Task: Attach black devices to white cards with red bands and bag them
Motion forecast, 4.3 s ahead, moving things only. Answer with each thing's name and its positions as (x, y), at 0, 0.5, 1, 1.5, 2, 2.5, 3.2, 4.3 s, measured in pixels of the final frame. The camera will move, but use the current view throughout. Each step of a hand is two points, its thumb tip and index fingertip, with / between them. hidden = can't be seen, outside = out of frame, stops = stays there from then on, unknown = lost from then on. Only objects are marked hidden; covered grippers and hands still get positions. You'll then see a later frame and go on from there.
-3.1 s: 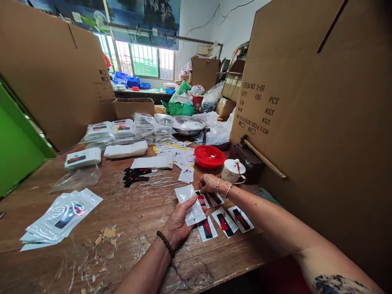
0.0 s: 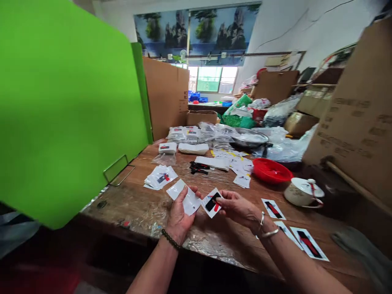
white and clear plastic bag: (184, 197) (156, 206) (159, 204) (162, 202) (168, 199) (174, 199) (175, 201) (194, 217)
white card with red-banded black device: (213, 203) (182, 214) (175, 216) (179, 211) (181, 212) (185, 208) (179, 204) (190, 219)
left hand: (189, 188)/(190, 188) (164, 194)/(166, 193) unknown
right hand: (217, 200)/(214, 200) (185, 212)/(186, 211) (175, 217)/(177, 216) (180, 213)/(182, 209) (184, 212)/(187, 209) (188, 208)/(194, 210) (185, 208)/(194, 211) (200, 210)/(201, 213)

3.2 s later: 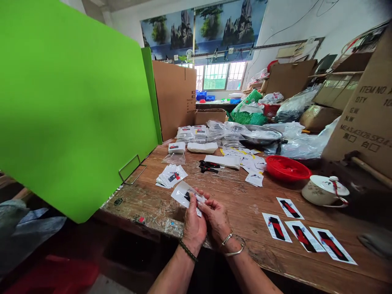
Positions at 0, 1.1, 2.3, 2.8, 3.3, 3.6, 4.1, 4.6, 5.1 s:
white and clear plastic bag: (187, 197) (205, 212) (177, 178) stops
white card with red-banded black device: (191, 199) (202, 214) (177, 181) (179, 176) stops
white and clear plastic bag: hidden hidden hidden hidden hidden hidden hidden (206, 160) (193, 180)
white and clear plastic bag: hidden hidden hidden hidden hidden hidden hidden (208, 162) (213, 178)
white and clear plastic bag: hidden hidden hidden hidden hidden hidden hidden (207, 163) (203, 190)
left hand: (194, 193)/(199, 191) (202, 207)/(199, 206) (178, 167)/(178, 172) (182, 164)/(181, 160) (201, 188)/(204, 189) (202, 188)/(203, 190) (201, 189)/(203, 192) (198, 180)/(193, 173) (197, 183)/(196, 182)
right hand: (197, 203)/(205, 206) (213, 205)/(213, 208) unknown

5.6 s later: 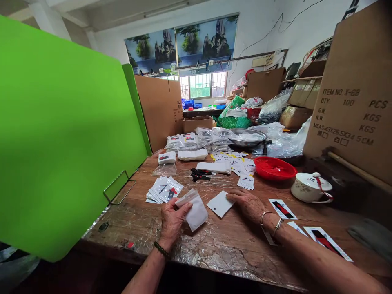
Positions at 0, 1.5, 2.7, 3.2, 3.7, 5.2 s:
white and clear plastic bag: (190, 205) (201, 234) (204, 241) (203, 243) (198, 247) (202, 244)
white and clear plastic bag: (196, 213) (198, 204) stops
left hand: (192, 204)/(187, 205) (195, 231)/(204, 232) (208, 267)/(204, 261) (202, 266)/(200, 261) (198, 269)/(196, 265) (199, 266)/(196, 278)
right hand: (236, 200)/(225, 198) (209, 236)/(203, 238) (206, 263)/(204, 269) (203, 264)/(202, 272) (202, 271)/(199, 274) (207, 262)/(204, 274)

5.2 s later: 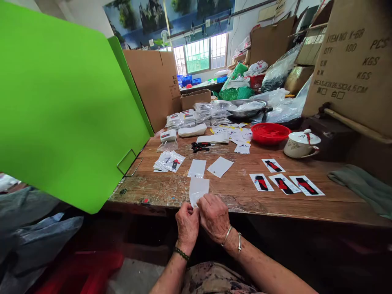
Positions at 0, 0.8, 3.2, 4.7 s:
white card with red-banded black device: (273, 166) (273, 166) (258, 153) (194, 208)
white and clear plastic bag: (198, 193) (189, 199) (186, 189) (182, 195)
left hand: (197, 206)/(194, 214) (193, 190)/(195, 189) (191, 181)/(191, 178) (185, 185)/(189, 183)
right hand: (202, 203)/(201, 210) (200, 199)/(193, 193) (248, 156)/(255, 154) (194, 210)/(193, 193)

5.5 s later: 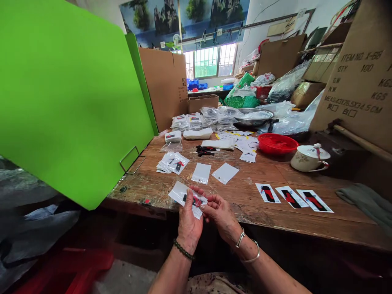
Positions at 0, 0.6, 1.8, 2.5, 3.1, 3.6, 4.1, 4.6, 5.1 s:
white card with red-banded black device: (194, 201) (192, 202) (177, 169) (180, 161) stops
white and clear plastic bag: (187, 198) (192, 203) (177, 167) (179, 159) stops
white and clear plastic bag: (225, 173) (225, 173) (225, 173) (225, 169) (223, 188) (216, 192) (217, 191) (213, 188) (217, 187)
left hand: (190, 188)/(194, 189) (197, 192)/(199, 190) (177, 169)/(173, 171) (198, 172)/(199, 171) (223, 193)/(216, 192) (224, 201)/(214, 198) (216, 200)/(212, 202) (214, 201)/(212, 204) (216, 200)/(214, 206)
right hand: (198, 205)/(206, 202) (199, 202)/(201, 202) (216, 177)/(212, 175) (227, 177)/(222, 179) (229, 192)/(225, 194) (227, 200)/(228, 207) (218, 202)/(218, 209) (221, 202)/(217, 207) (225, 198)/(220, 199)

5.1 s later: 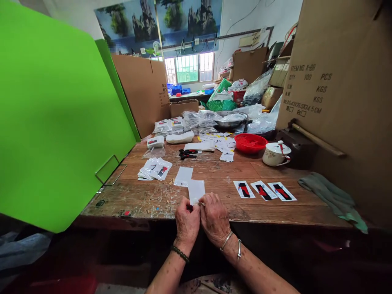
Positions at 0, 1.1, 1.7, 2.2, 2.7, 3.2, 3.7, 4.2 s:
white card with red-banded black device: (244, 189) (244, 189) (244, 189) (244, 189) (244, 189) (238, 181) (236, 183) (210, 193)
white and clear plastic bag: (196, 191) (218, 187) (232, 181) (232, 182) (233, 183) (231, 184) (216, 184) (184, 186)
left hand: (196, 204)/(194, 210) (228, 183)/(227, 184) (242, 177)/(240, 179) (242, 178)/(240, 180) (242, 179)/(242, 181) (239, 179)/(240, 179) (225, 180)/(225, 182) (188, 177)/(191, 177)
right hand: (204, 201)/(200, 203) (247, 176)/(244, 174) (246, 176)/(245, 177) (244, 179)/(241, 176) (245, 177)/(240, 176) (239, 184)/(238, 180) (238, 184)/(234, 179) (210, 190)/(212, 188)

